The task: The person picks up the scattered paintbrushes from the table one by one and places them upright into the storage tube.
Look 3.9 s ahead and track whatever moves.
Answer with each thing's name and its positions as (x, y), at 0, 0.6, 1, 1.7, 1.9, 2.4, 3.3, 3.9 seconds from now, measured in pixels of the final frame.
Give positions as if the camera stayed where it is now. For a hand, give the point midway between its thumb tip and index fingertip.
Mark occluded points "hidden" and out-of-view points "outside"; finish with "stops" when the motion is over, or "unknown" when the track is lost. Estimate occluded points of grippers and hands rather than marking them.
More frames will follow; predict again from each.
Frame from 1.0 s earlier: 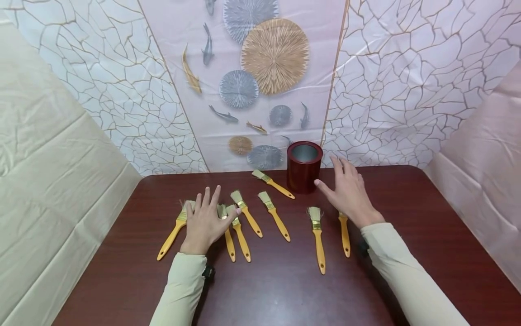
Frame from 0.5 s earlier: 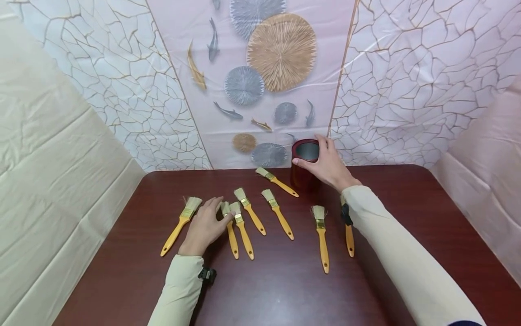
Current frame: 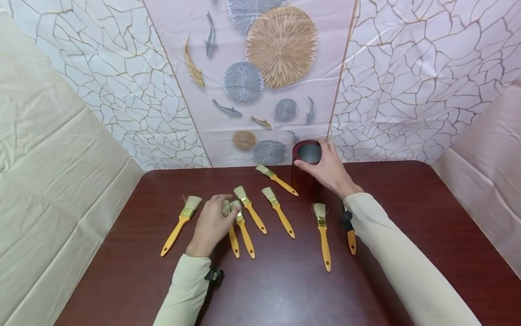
dark red storage tube: (306, 166) (301, 181) (297, 189) (296, 189) (296, 190) stops
yellow-handled paintbrush: (278, 210) (278, 210) (278, 212) (274, 213) (270, 209) (258, 189) (281, 155) (286, 176)
left hand: (242, 202) (275, 208) (280, 206) (277, 205) (274, 197) (263, 171) (285, 141) (290, 158)
right hand: (310, 149) (307, 163) (306, 170) (304, 172) (304, 173) (302, 173) (295, 176) (295, 177)

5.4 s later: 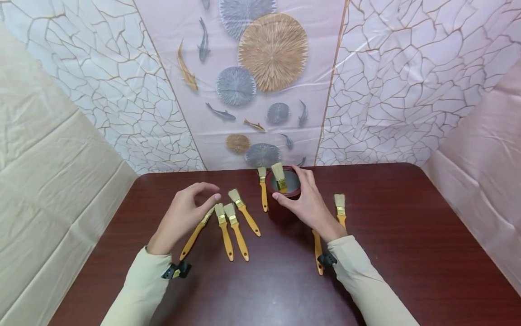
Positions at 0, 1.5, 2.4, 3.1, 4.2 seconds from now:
yellow-handled paintbrush: (196, 232) (197, 229) (200, 234) (213, 213) (259, 157)
left hand: (226, 194) (208, 223) (209, 225) (223, 200) (259, 136)

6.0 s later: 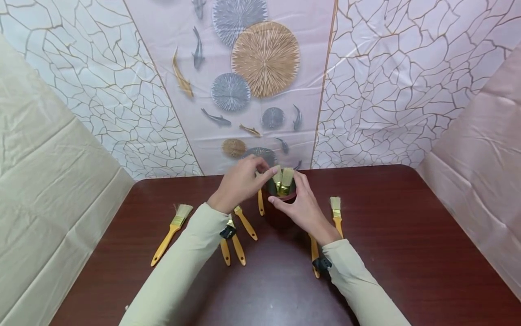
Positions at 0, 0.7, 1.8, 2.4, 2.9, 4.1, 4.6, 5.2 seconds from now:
wide yellow-handled paintbrush: (171, 234) (171, 234) (168, 232) (173, 232) (182, 213) (262, 158) (270, 181) (277, 187)
left hand: (278, 173) (190, 200) (183, 224) (188, 223) (200, 198) (260, 141) (268, 166) (278, 171)

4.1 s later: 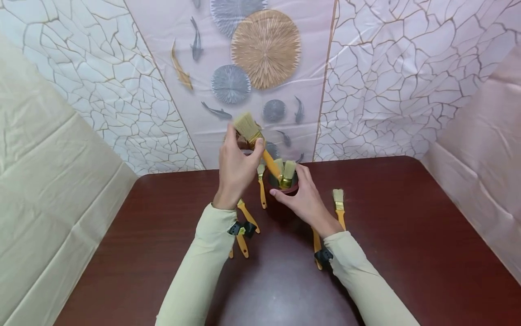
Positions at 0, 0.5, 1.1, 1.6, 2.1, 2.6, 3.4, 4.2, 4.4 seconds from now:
wide yellow-handled paintbrush: (262, 151) (272, 178) (282, 184) (277, 184) stops
yellow-handled paintbrush: (230, 253) (230, 253) (230, 253) (230, 253) (230, 253) (224, 232) (222, 232) (223, 214) (230, 199)
left hand: (261, 135) (270, 160) (280, 165) (268, 169) (238, 197) (226, 212) (230, 220) (233, 197) (240, 182)

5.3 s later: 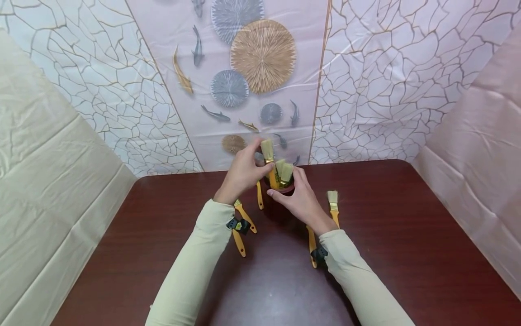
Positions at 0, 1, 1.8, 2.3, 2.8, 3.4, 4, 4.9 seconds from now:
yellow-handled paintbrush: (238, 238) (238, 238) (238, 238) (238, 238) (234, 225) (231, 231) (231, 230) (243, 171)
left hand: (277, 154) (271, 166) (247, 188) (231, 213) (236, 221) (235, 224) (237, 220) (250, 162)

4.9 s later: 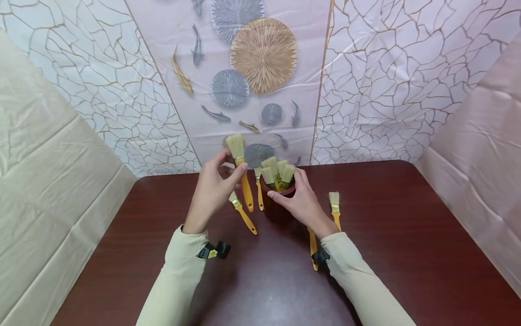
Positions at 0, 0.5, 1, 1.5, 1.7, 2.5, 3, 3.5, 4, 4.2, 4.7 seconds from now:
yellow-handled paintbrush: (243, 173) (268, 155) (279, 173) (285, 183) (287, 180) stops
left hand: (250, 163) (272, 144) (287, 163) (288, 184) (289, 178) (274, 176) (240, 187) (240, 201) (246, 206) stops

